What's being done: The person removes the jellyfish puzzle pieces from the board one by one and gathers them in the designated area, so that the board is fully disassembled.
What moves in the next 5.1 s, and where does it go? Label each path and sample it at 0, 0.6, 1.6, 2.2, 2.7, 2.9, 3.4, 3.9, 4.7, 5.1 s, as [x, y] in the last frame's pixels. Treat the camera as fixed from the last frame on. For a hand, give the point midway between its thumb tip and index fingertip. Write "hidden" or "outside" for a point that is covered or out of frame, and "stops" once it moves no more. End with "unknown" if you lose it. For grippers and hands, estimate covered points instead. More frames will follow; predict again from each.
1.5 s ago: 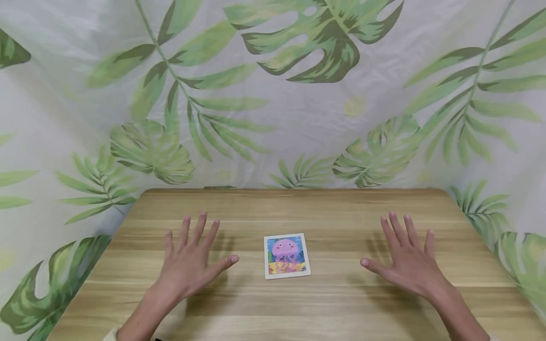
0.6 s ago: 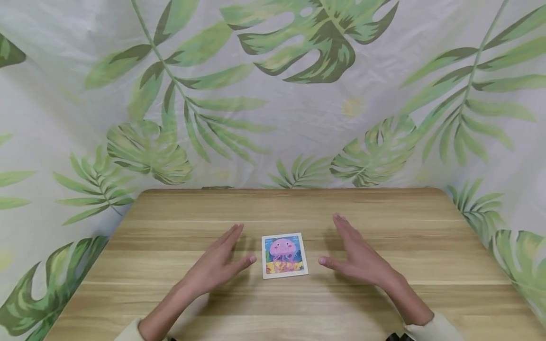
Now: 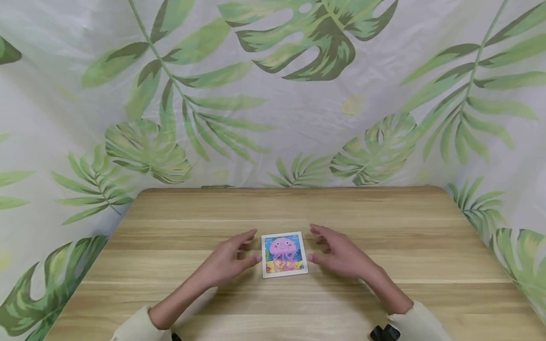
white-framed jellyfish puzzle board: [284, 254] [285, 253] [295, 244] stops
blue and pink corner puzzle piece: [271, 243] [274, 243] [284, 233] stops
pink jellyfish-face puzzle piece: [282, 243] [285, 242] [295, 233] [294, 233] [293, 234] [293, 234] [293, 234] [293, 234] [293, 234] hidden
blue corner puzzle piece with pink tab: [294, 242] [296, 240] [306, 234] [305, 233] [305, 233] [305, 233] [305, 233] [305, 233] hidden hidden
left hand: [249, 242] [261, 247] [274, 241] [271, 239] [269, 250] [268, 252] [271, 261] stops
right hand: [299, 239] [295, 249] [302, 243] [303, 240] [300, 234] [295, 233] [291, 232] [289, 231] [278, 231] [275, 229]

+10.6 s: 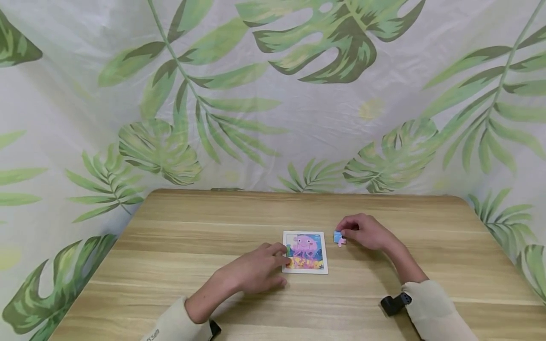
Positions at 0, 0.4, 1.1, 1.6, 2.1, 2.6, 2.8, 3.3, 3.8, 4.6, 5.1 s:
right hand: [329, 231] [329, 229] [328, 231] [325, 230] [300, 231] [294, 235] stops

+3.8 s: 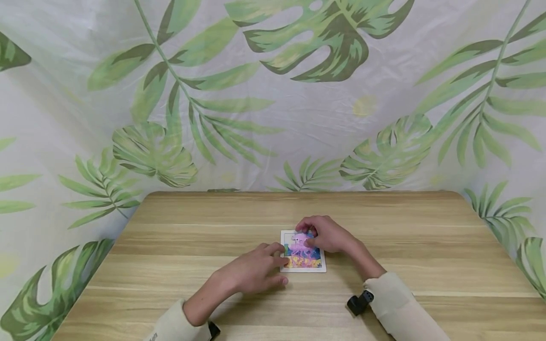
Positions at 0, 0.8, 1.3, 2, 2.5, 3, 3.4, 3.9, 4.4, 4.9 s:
pink jellyfish-face puzzle piece: [300, 239] [299, 241] [299, 242] [304, 242] [313, 241] [324, 241] [331, 239] [344, 239] [351, 239] [353, 236]
right hand: [291, 236] [290, 239] [292, 238] [296, 238] [304, 237] [314, 235] [319, 234] [333, 234] [340, 235] [342, 232]

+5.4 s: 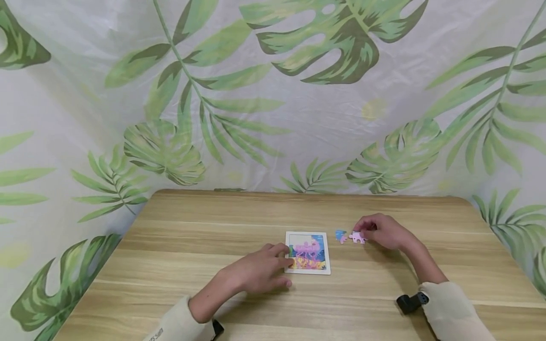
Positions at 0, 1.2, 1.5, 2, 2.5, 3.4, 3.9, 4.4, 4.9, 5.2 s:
right hand: [346, 232] [347, 232] [346, 231] [341, 229] [317, 235] [306, 241] stops

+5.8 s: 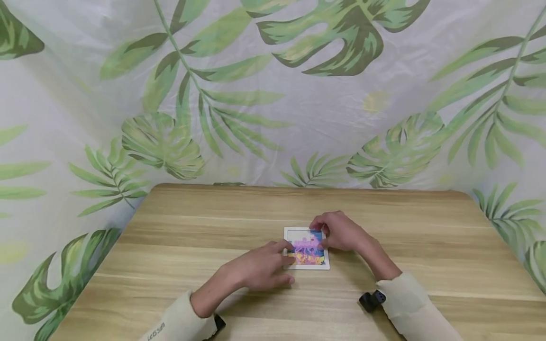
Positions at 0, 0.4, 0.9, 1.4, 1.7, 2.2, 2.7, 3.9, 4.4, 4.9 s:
blue corner puzzle piece with pink tab: [317, 236] [317, 236] [317, 236] [317, 234] [316, 234] [316, 234] [317, 232] [342, 233] [359, 232] [373, 234]
right hand: [305, 237] [304, 236] [303, 238] [304, 233] [303, 235] [305, 235] [307, 229] [331, 226] [348, 226] [361, 227]

